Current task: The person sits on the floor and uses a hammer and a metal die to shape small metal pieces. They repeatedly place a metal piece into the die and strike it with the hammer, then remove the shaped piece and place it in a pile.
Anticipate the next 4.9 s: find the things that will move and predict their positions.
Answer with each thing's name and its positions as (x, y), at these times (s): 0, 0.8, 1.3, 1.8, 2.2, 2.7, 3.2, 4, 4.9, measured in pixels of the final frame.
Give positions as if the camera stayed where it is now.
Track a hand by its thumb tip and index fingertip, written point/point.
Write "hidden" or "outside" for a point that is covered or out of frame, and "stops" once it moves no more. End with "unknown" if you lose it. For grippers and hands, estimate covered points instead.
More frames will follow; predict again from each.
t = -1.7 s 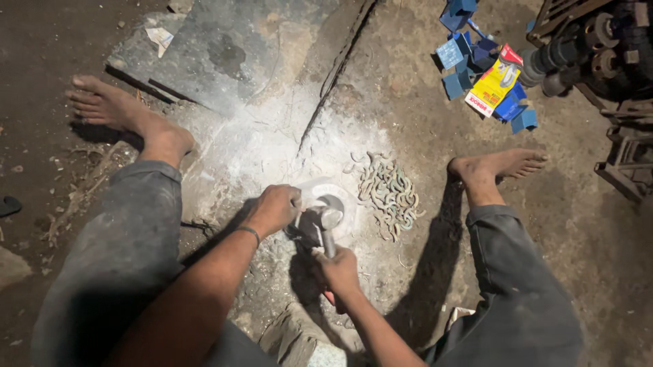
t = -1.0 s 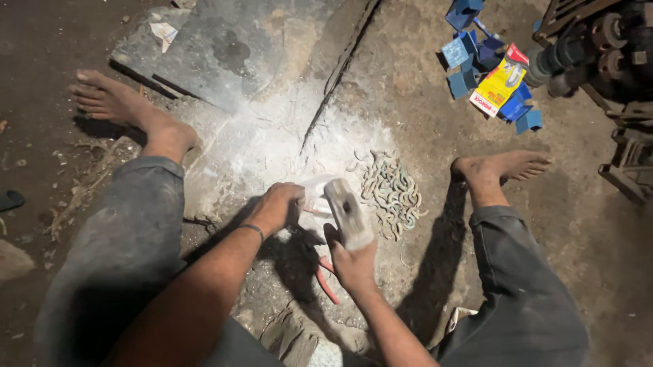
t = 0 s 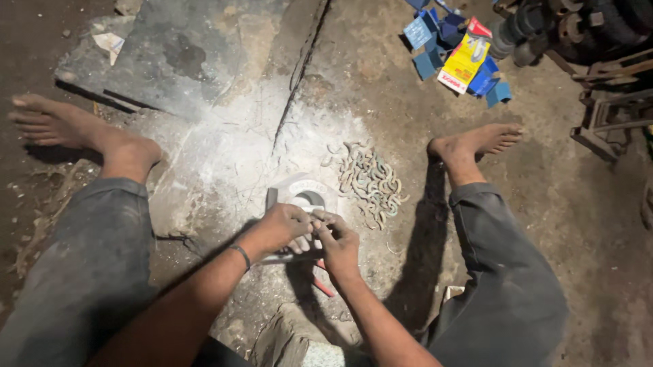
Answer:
red-handled pliers: (320, 277) (320, 277) (320, 277) (320, 277) (320, 277) (320, 277) (320, 277) (320, 277) (311, 261)
small curved copper piece: (311, 217) (290, 165) (292, 165) (289, 168) (302, 185) (318, 206) (298, 166) hidden (314, 183)
left hand: (310, 227)/(311, 230) (292, 167)/(287, 165) (296, 169)/(293, 168) (296, 169)/(293, 170) (312, 218)/(315, 212) (322, 212)/(329, 209) (297, 171)/(291, 164) (297, 180)/(294, 179) (320, 185)/(323, 194)
right hand: (316, 225)/(315, 215) (319, 221)/(316, 218) (313, 237)/(325, 225) (321, 228)/(330, 228) (321, 222)/(327, 225) (327, 214)/(332, 211) (321, 223)/(328, 219) (317, 232)/(323, 229) (313, 279)/(328, 264)

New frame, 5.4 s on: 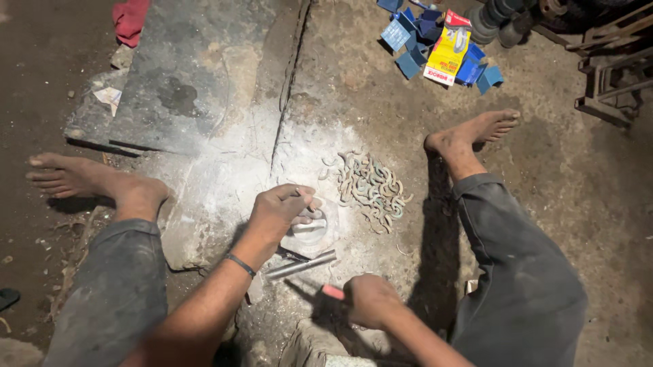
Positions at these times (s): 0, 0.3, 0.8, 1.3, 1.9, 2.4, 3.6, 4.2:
red-handled pliers: (332, 292) (346, 250) (343, 241) (342, 240) (326, 253) (316, 260) (297, 316) hidden
small curved copper piece: (309, 198) (310, 196) (311, 197) (306, 195) (302, 202) (284, 190) (278, 210) (290, 221)
left hand: (308, 197)/(312, 194) (309, 193)/(310, 186) (310, 195)/(311, 189) (309, 196)/(307, 190) (305, 194)/(307, 189) (281, 181)/(282, 184) (272, 214)/(278, 205) (273, 221)/(278, 218)
right hand: (351, 312)/(356, 309) (342, 276)/(342, 274) (342, 269)/(347, 259) (342, 266)/(349, 257) (330, 274)/(323, 270) (311, 289)/(314, 293) (309, 317)/(311, 303) (316, 291)/(324, 260)

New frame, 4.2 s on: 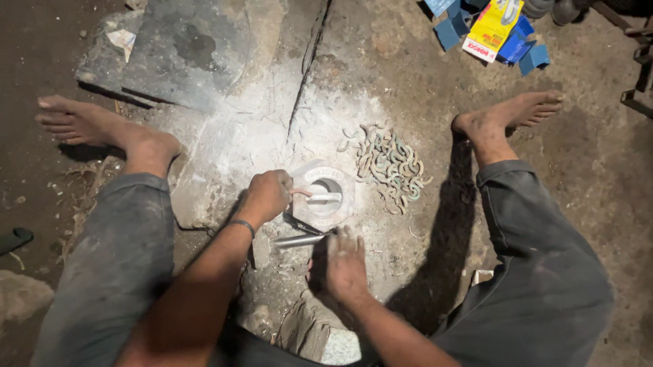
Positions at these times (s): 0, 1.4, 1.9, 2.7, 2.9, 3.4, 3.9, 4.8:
steel hammer: (287, 243) (343, 214) (349, 192) (324, 193) (342, 202) (328, 207) (312, 214) (316, 213)
right hand: (323, 263)/(333, 234) (343, 237)/(339, 246) (351, 225)/(348, 245) (342, 226)/(340, 244) (345, 229)/(348, 248) (338, 230)/(338, 239) (334, 231)/(331, 235) (331, 233)/(335, 233)

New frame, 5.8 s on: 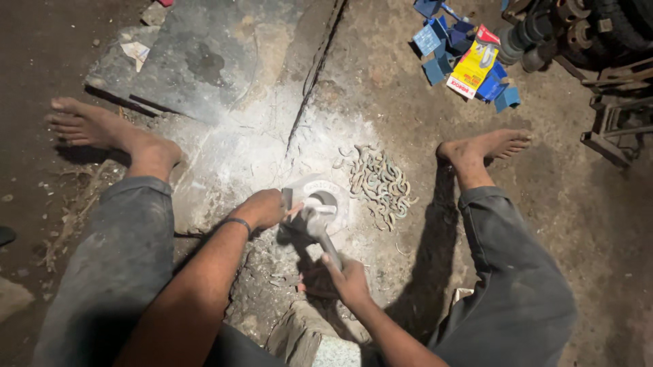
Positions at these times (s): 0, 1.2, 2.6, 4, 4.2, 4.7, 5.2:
steel hammer: (319, 229) (274, 284) stops
red-handled pliers: (314, 291) (314, 291) (309, 272) (353, 217) (350, 219) (332, 223) (314, 277)
small curved copper piece: (293, 211) (306, 165) (323, 189) (323, 163) (322, 164) (313, 158) (239, 105)
left hand: (284, 211)/(276, 210) (310, 169)/(302, 166) (323, 174)/(329, 182) (323, 158)/(322, 160) (323, 161)/(323, 162) (315, 156)/(318, 162) (235, 96)/(236, 103)
right hand: (325, 256)/(331, 267) (328, 232)/(336, 229) (322, 275)/(322, 263) (342, 244)/(344, 242) (341, 244)/(342, 242) (323, 246)/(321, 255) (309, 296)/(314, 293)

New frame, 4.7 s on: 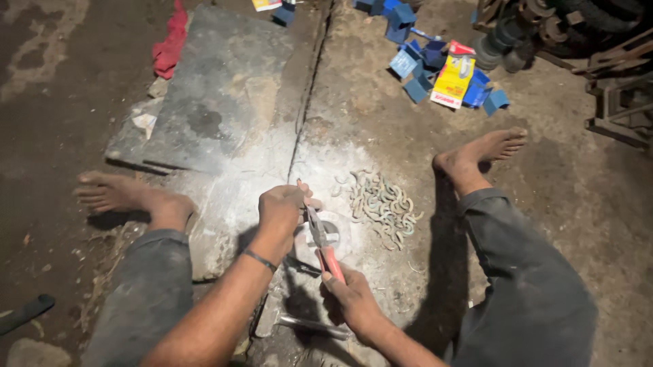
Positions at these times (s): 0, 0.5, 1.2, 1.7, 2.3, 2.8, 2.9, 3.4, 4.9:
red-handled pliers: (325, 251) (322, 308) (335, 304) stops
small curved copper piece: (303, 192) (227, 157) hidden hidden hidden hidden hidden hidden hidden
white sack with orange stripe: hidden hidden hidden hidden (592, 337) outside outside (601, 344) hidden
left hand: (304, 190)/(308, 195) (222, 150)/(224, 156) (312, 225)/(319, 200) (265, 157)/(238, 116) (281, 178)/(277, 167) (456, 123)/(458, 113) (429, 128)/(430, 117) (282, 214)/(279, 193) (290, 218)/(296, 217)
right hand: (323, 275)/(323, 284) (320, 328)/(326, 324) (328, 211)/(332, 203) (316, 212)/(320, 210) (440, 193)/(435, 174) (491, 345)/(489, 340) (506, 346)/(507, 346) (529, 234)/(529, 234) (296, 264)/(303, 262)

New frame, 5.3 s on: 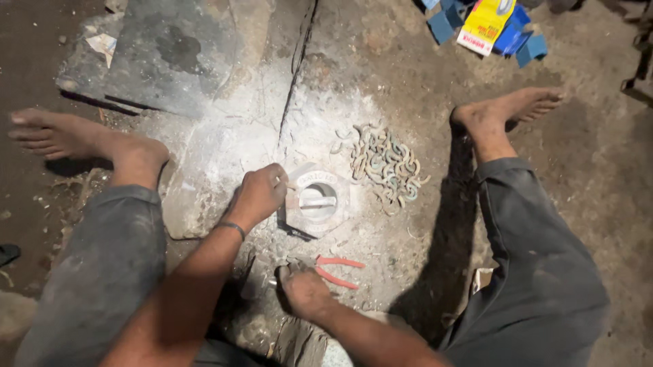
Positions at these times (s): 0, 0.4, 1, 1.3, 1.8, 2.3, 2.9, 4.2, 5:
steel hammer: (271, 281) (293, 273) (346, 198) (316, 211) (311, 213) (355, 198) (360, 212) (329, 209) (353, 196)
small curved metal piece: (289, 186) (291, 189) (290, 192) (283, 193) (281, 190) (295, 203) hidden hidden hidden
left hand: (282, 183)/(284, 181) (285, 191)/(284, 184) (278, 192)/(286, 188) (277, 192)/(285, 187) (277, 191)/(278, 185) (287, 199)/(286, 198) (302, 220)/(297, 220) (306, 218)/(301, 216) (300, 219)/(300, 214)
right hand: (288, 290)/(290, 270) (297, 286)/(303, 275) (336, 222)/(339, 232) (311, 225)/(313, 231) (306, 227)/(315, 234) (351, 213)/(350, 239) (353, 229)/(356, 250) (327, 222)/(334, 235) (342, 218)/(344, 233)

